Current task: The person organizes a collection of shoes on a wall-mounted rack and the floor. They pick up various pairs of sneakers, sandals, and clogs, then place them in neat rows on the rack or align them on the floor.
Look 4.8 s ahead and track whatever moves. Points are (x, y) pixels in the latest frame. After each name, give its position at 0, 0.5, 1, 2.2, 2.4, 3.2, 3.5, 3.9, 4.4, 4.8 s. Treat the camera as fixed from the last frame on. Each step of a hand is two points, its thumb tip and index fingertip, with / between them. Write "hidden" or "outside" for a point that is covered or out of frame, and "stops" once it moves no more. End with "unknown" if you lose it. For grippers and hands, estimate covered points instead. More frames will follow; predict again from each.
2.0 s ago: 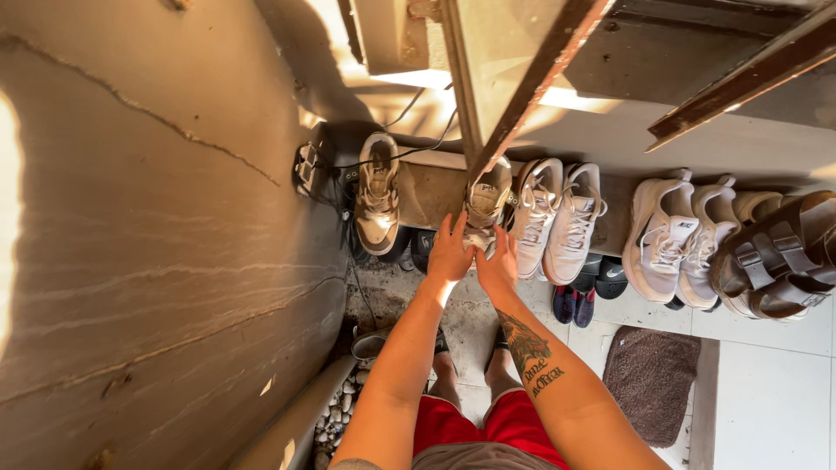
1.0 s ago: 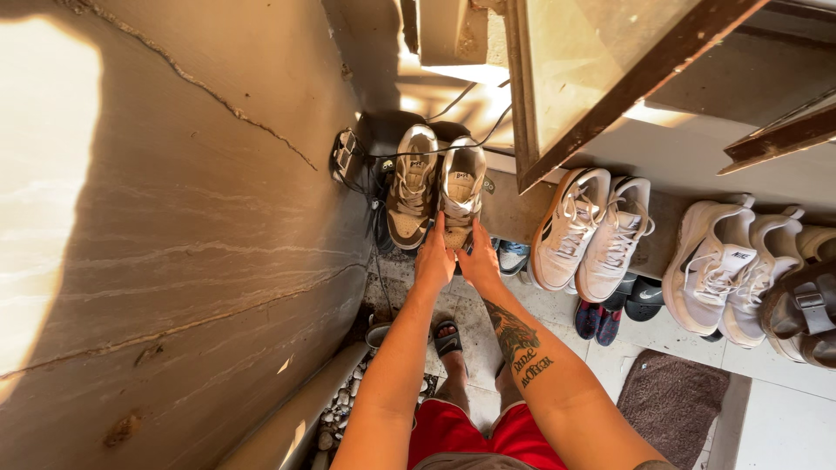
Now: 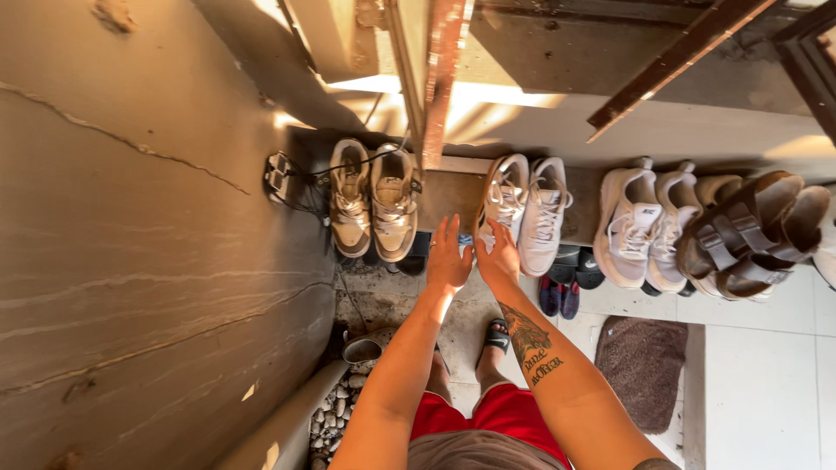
white gum-sole sneaker: (502, 202) (488, 222) (483, 233) (417, 242) (419, 242) (404, 249) stops
white gum-sole sneaker: (543, 217) (543, 217) (543, 217) (543, 217) (543, 217) (543, 251) (545, 259) (502, 253) (477, 259) (470, 259)
left hand: (470, 248)/(455, 215) (476, 266)/(456, 241) (479, 276)/(457, 249) (433, 271)/(411, 253) (436, 273)/(414, 254) (538, 296)/(518, 264) (539, 303)/(518, 270) (510, 295)/(483, 266) (495, 300)/(463, 270) (488, 301)/(455, 270)
right hand: (479, 241)/(490, 220) (491, 271)/(504, 250) (478, 277)/(502, 248) (432, 275)/(446, 248) (435, 275)/(449, 249) (534, 289)/(561, 272) (533, 300)/(552, 272) (502, 293)/(517, 262) (485, 296)/(497, 266) (480, 296)/(502, 260)

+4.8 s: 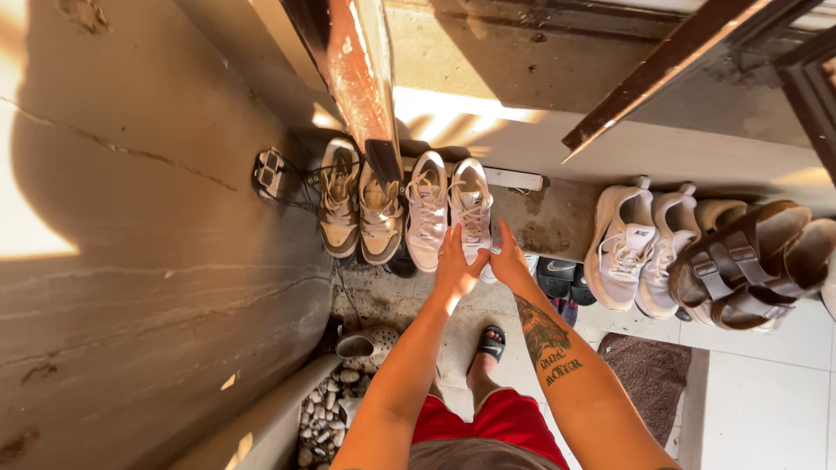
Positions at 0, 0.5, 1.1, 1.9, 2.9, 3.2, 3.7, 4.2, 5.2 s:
white gum-sole sneaker: (472, 213) (423, 223) stops
brown two-strap sandal: (734, 255) (734, 255) (734, 255) (682, 225) (589, 210) (525, 215) (481, 227) (470, 235) (479, 233)
brown two-strap sandal: (773, 282) (773, 282) (773, 282) outside (719, 223) (611, 219) (536, 228) (516, 235) (493, 238)
left hand: (487, 254)/(457, 225) (494, 238)/(477, 201) (599, 258)/(597, 216) (670, 246)/(670, 244) (598, 236)/(609, 221) (536, 235)/(543, 223) (488, 241)/(495, 233) (474, 246)/(479, 237) (436, 246)/(422, 212)
right hand: (480, 251)/(502, 218) (523, 240)/(541, 221) (638, 251)/(656, 238) (708, 261)/(708, 249) (633, 232)/(631, 219) (568, 232)/(565, 220) (518, 240)/(516, 233) (506, 245)/(505, 237) (485, 248)/(492, 239)

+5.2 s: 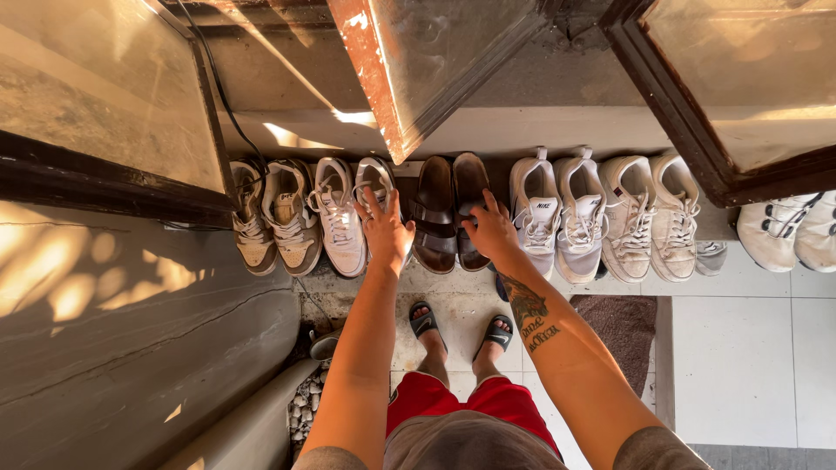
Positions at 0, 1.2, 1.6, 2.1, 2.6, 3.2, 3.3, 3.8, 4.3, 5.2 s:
brown two-strap sandal: (473, 211) (536, 210) stops
white Nike running shoe: (534, 214) (534, 214) (599, 223) (615, 229) (619, 223) (605, 228) stops
white Nike running shoe: (580, 218) (580, 218) (624, 226) (640, 232) stops
worn off-white sneaker: (627, 218) (627, 218) (627, 218) (627, 218) (627, 218) (623, 243) (618, 241) (618, 244) (624, 236) (694, 230)
worn off-white sneaker: (674, 217) (674, 217) (674, 217) (674, 217) (674, 217) (680, 235) (671, 236) (662, 239) (664, 235) (722, 230)
left hand: (411, 225)/(393, 189) (545, 273)/(557, 222) (601, 255)/(617, 209) (614, 224)/(608, 206) (620, 219)/(616, 202) (700, 283)/(712, 251) (699, 283)/(711, 251) (700, 233)/(701, 220) (682, 266)/(689, 236) (664, 332)/(658, 313)
right hand: (464, 224)/(472, 213) (572, 248)/(601, 219) (631, 249)/(656, 213) (657, 231)/(678, 223) (663, 227)/(681, 219) (726, 252)/(776, 237) (711, 258)/(766, 240) (706, 267)/(749, 237) (705, 269)/(750, 244) (699, 332)/(698, 316)

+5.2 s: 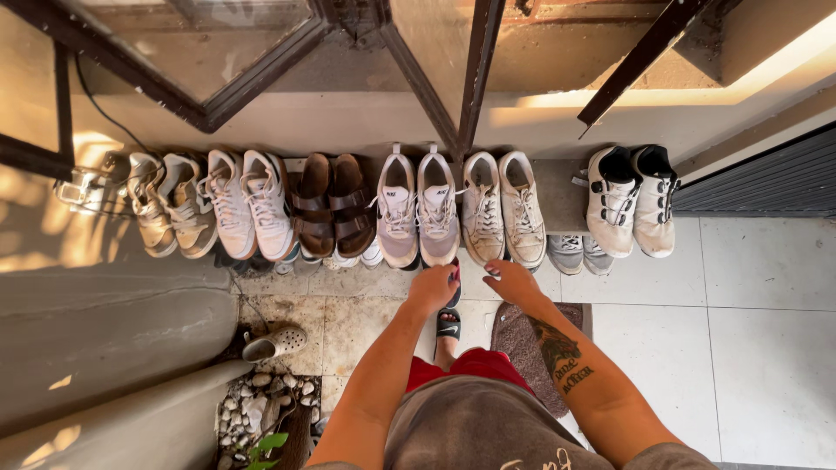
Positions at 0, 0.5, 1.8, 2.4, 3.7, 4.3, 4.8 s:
left hand: (456, 284)/(453, 270) (463, 342)/(460, 338) outside outside unknown
right hand: (485, 279)/(487, 267) (531, 324)/(530, 307) (669, 462)/(655, 436) outside outside outside outside

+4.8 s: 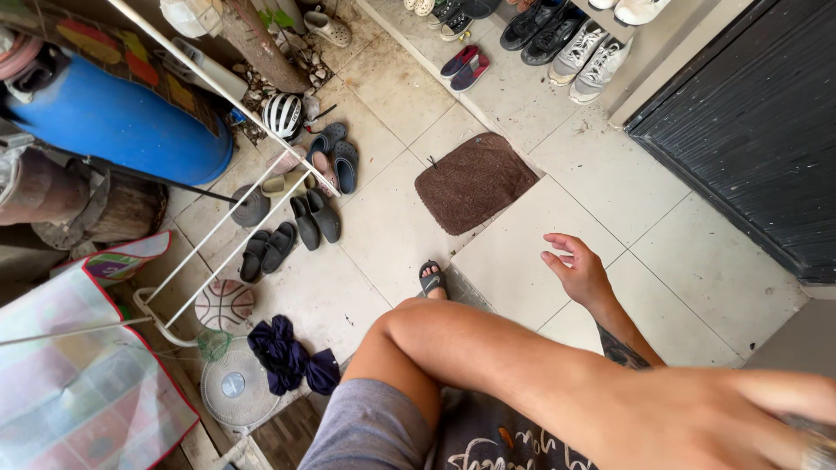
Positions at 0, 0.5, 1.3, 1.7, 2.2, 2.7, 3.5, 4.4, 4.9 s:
left hand: outside/(742, 469) (491, 309)/(483, 300) (393, 400)/(399, 387) (394, 451)/(376, 426) (376, 467)/(357, 443) (383, 434)/(368, 407) (386, 335)/(337, 317) (297, 221)/(262, 188) (298, 181)/(273, 149)
right hand: (543, 255)/(545, 238) (522, 261)/(521, 244) (459, 321)/(454, 302) (429, 371)/(422, 349) (418, 395)/(410, 369) (433, 366)/(427, 332) (417, 286)/(409, 243) (347, 205)/(348, 170) (331, 149)/(330, 123)

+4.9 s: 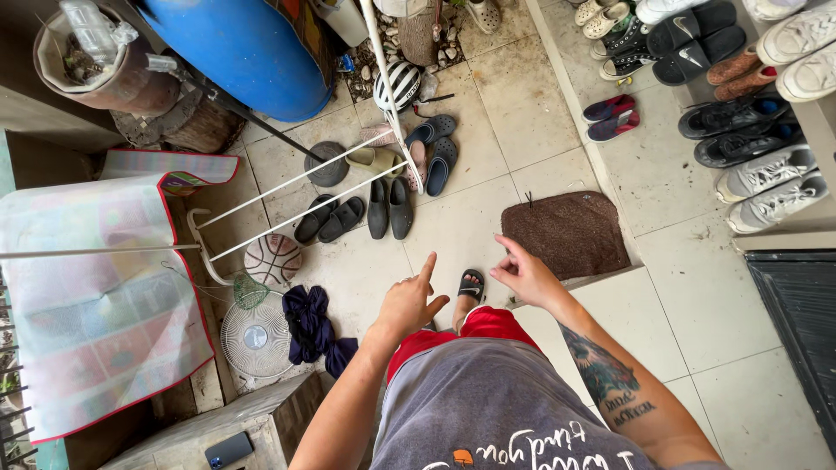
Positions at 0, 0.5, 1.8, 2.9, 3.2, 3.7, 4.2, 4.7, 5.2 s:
small navy and red shoe: (609, 108) (609, 108) (609, 108) (603, 107) (598, 103) (595, 101) (597, 98) (594, 101) (598, 95)
small navy and red shoe: (614, 125) (614, 125) (614, 125) (606, 123) (604, 122) (605, 115) (603, 114) (601, 111) (607, 107)
left hand: (446, 300)/(428, 250) (465, 191)/(446, 149) (649, 60)/(656, 23) (617, 71)/(626, 55) (607, 80)/(613, 65) (597, 88)/(597, 73) (599, 79)/(602, 64) (596, 75)/(599, 68) (609, 71)/(611, 60)
right hand: (493, 273)/(497, 237) (517, 194)/(518, 165) (679, 91)/(694, 80) (613, 90)/(626, 91) (602, 95)/(613, 98) (605, 88)/(615, 96) (603, 93)/(627, 90) (597, 87)/(630, 84) (608, 83)/(634, 79)

